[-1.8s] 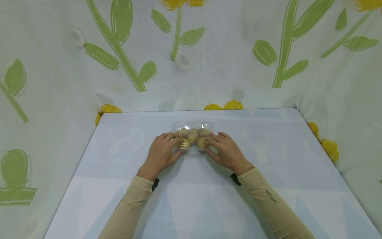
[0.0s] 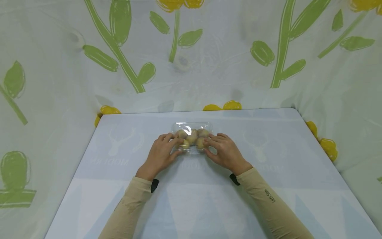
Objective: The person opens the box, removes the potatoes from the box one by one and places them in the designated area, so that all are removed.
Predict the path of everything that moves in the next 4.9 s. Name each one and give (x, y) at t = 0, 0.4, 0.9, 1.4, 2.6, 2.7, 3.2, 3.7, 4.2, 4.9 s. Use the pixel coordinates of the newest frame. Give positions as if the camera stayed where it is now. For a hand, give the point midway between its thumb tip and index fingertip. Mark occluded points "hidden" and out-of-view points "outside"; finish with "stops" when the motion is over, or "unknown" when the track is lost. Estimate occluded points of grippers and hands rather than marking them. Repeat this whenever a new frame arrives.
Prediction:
left hand: (181, 147) (181, 147) (181, 147) (181, 146) (181, 144) (181, 144) (180, 141) (177, 134) (171, 124) (169, 112)
right hand: (204, 148) (203, 148) (203, 147) (203, 147) (204, 145) (204, 145) (205, 143) (205, 136) (211, 124) (213, 111)

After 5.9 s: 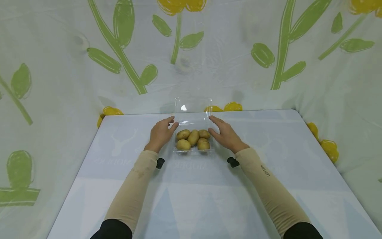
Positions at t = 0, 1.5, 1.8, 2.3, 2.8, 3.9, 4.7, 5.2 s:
left hand: (175, 120) (171, 130) (173, 134) (175, 143) stops
right hand: (208, 123) (219, 129) (220, 130) (217, 129) (209, 126) (186, 136) (179, 143) (178, 144)

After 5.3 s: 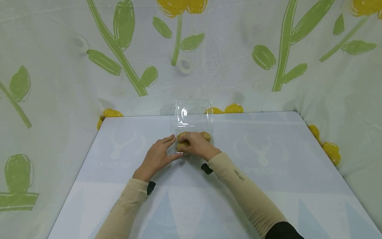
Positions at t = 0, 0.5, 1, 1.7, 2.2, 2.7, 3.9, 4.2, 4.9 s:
small yellow potato: (183, 146) (183, 146) (184, 145) (187, 140) (198, 133) (214, 128) (232, 133) stops
right hand: (178, 147) (177, 147) (178, 145) (182, 140) (195, 132) (212, 127) (230, 130) stops

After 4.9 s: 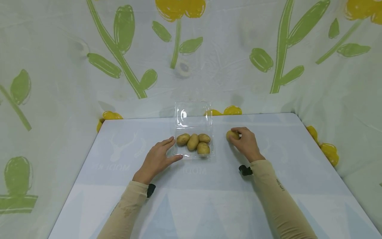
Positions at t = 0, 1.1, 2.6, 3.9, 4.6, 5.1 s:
right hand: (230, 134) (220, 130) (197, 146) stops

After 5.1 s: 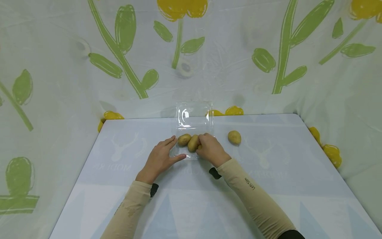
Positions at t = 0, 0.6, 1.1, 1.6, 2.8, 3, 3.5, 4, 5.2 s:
small yellow potato: hidden hidden hidden (203, 144) (207, 141) (210, 139) (221, 138) (237, 136) (246, 131)
right hand: (198, 149) (198, 148) (198, 146) (199, 145) (202, 143) (203, 139) (216, 137) (234, 133) (244, 128)

